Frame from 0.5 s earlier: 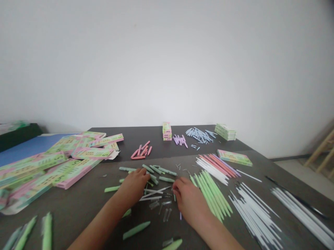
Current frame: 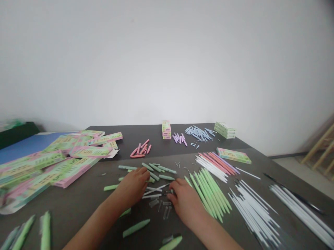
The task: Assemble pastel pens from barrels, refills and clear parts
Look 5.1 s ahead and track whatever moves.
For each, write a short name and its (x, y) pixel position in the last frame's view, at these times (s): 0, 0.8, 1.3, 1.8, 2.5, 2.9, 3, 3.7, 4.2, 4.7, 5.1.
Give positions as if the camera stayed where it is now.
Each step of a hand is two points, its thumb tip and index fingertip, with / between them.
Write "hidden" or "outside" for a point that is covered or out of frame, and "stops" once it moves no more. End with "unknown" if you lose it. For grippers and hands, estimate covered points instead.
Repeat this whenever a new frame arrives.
light green upper pen barrel with clip: (126, 212) (126, 212) (126, 212) (126, 212) (126, 212) (126, 211) (121, 214) (116, 218) (144, 184) (149, 185) (152, 187)
small light green pen plunger: hidden (159, 197) (159, 198) (158, 199) (161, 188) (158, 192) (161, 193) (158, 195) (157, 196) (163, 188) (167, 188)
left hand: (145, 182)/(148, 184) (153, 201)/(156, 205) (152, 203)/(157, 206) (152, 204)/(159, 207) (138, 188)/(136, 190) (122, 214)/(123, 211) (115, 223)/(121, 214) (124, 208)/(130, 199) (142, 184)/(136, 179) (145, 187)/(140, 182) (148, 187)/(144, 186)
right hand: (172, 193)/(168, 190) (161, 198)/(157, 198) (159, 198)/(159, 201) (160, 195)/(164, 208) (164, 188)/(164, 193) (161, 195)/(161, 194) (160, 196)/(160, 195) (161, 197)/(159, 198) (164, 198)/(160, 198) (169, 191)/(165, 191) (170, 190)/(165, 189)

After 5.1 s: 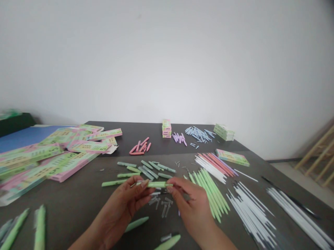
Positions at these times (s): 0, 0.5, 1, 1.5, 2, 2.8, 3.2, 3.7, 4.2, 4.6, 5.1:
light green upper pen barrel with clip: (152, 185) (162, 191) (169, 191) (140, 179) (138, 183) (134, 187) (136, 186) (144, 192) (147, 203) (150, 209) (127, 199)
white pen refill: (149, 187) (149, 187) (149, 187) (149, 187) (149, 187) (159, 180) (159, 181) (160, 187) (160, 196) (161, 198) (139, 168)
left hand: (149, 184)/(144, 183) (159, 192)/(156, 198) (160, 198)/(163, 202) (142, 179)/(141, 172) unknown
right hand: (172, 188)/(166, 187) (176, 188)/(166, 180) (172, 191)/(168, 169) (184, 183)/(179, 183) (165, 190)/(164, 188) (180, 178)/(176, 183) (181, 178)/(176, 184) (175, 186)/(168, 189) (168, 192)/(165, 178) (163, 199)/(162, 180) outside/(166, 240)

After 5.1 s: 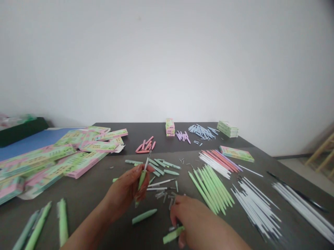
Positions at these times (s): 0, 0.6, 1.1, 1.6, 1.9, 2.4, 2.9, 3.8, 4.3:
light green upper pen barrel with clip: (140, 186) (144, 193) (149, 208) (149, 209) (149, 209) (147, 213) (154, 186) (154, 186) (147, 178)
light green tapered lower pen barrel: (174, 235) (173, 184) (188, 171) (189, 172) (189, 175) (169, 191) (171, 182) (165, 186) (165, 183)
white pen refill: (147, 164) (152, 172) (163, 189) (164, 192) (164, 192) hidden hidden hidden hidden
left hand: (144, 167)/(152, 173) (151, 177)/(157, 186) (162, 190)/(164, 203) (164, 192)/(166, 206) (164, 192)/(166, 205) (165, 205)/(172, 191) (157, 189)/(161, 188) (150, 187)/(159, 187) (145, 182)/(155, 170)
right hand: (181, 242)/(174, 229) (180, 193)/(177, 192) (192, 169)/(188, 167) (193, 168)/(189, 168) (192, 171)/(188, 171) (177, 189)/(172, 188) (174, 184)/(171, 181) (171, 184)/(170, 192) (169, 184)/(167, 193)

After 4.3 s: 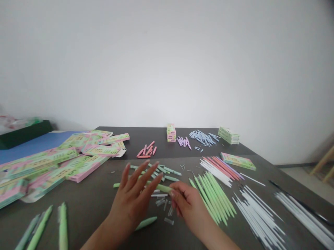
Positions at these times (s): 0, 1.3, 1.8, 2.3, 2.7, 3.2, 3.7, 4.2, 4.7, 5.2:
light green upper pen barrel with clip: (149, 183) (135, 191) (136, 195) (134, 196) (98, 206) (44, 222) (45, 225) stops
light green tapered lower pen barrel: (166, 189) (140, 233) (138, 241) (133, 237) (101, 228) (84, 233) (66, 238) (48, 243) stops
left hand: (147, 187)/(158, 176) (141, 171)/(143, 186) (142, 176)/(145, 191) (139, 175)/(147, 188) (86, 157)/(89, 153) (62, 161)/(62, 157) (86, 159)/(88, 157) (126, 182)/(132, 176) (143, 196)/(144, 201) (141, 225)/(145, 227)
right hand: (171, 190)/(168, 200) (142, 228)/outside (136, 243)/outside (133, 241)/(136, 239) (110, 236)/(108, 237) (63, 247)/outside outside (184, 181)/(180, 184) (194, 184)/(189, 187) (190, 186)/(187, 189)

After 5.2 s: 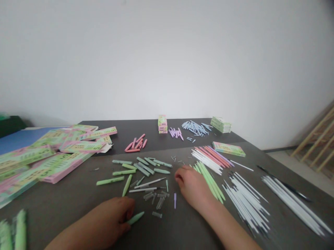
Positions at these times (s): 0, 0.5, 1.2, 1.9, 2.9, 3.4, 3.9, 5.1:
small teal pen plunger: (167, 185) (168, 185) (164, 180) (160, 189) (155, 192) (156, 193) (157, 195) (172, 172)
left hand: (124, 224)/(128, 225) (123, 218)/(127, 220) (153, 211)/(160, 209) (156, 205)/(154, 209) (153, 199)/(153, 202) (151, 202)/(153, 204) (153, 203)/(155, 206) (132, 183)/(134, 182)
right hand: (179, 178)/(176, 181) (170, 183)/(170, 184) (161, 186)/(161, 180) (162, 184)/(160, 183) (160, 190)/(157, 192) (159, 189)/(159, 195) (159, 187)/(163, 202) (178, 171)/(172, 171)

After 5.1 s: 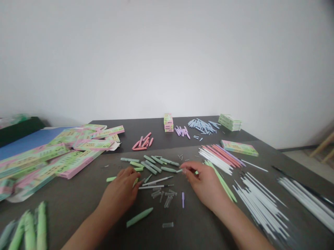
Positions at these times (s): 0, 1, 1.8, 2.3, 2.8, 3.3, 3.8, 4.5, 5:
small teal pen plunger: (179, 171) (167, 183) (167, 183) (167, 183) (163, 188) (164, 189) (188, 162) (185, 165) (183, 167)
left hand: (139, 180)/(142, 180) (152, 191)/(154, 191) (153, 191)/(155, 192) (154, 191)/(155, 191) (157, 195)/(160, 195) (158, 197)/(162, 197) (164, 216)/(168, 226) unknown
right hand: (185, 169)/(180, 170) (171, 180)/(170, 178) (173, 180)/(170, 179) (171, 180)/(169, 180) (171, 186)/(164, 186) (167, 185)/(166, 192) (196, 160)/(194, 164) (192, 164)/(190, 168) (191, 167)/(188, 170)

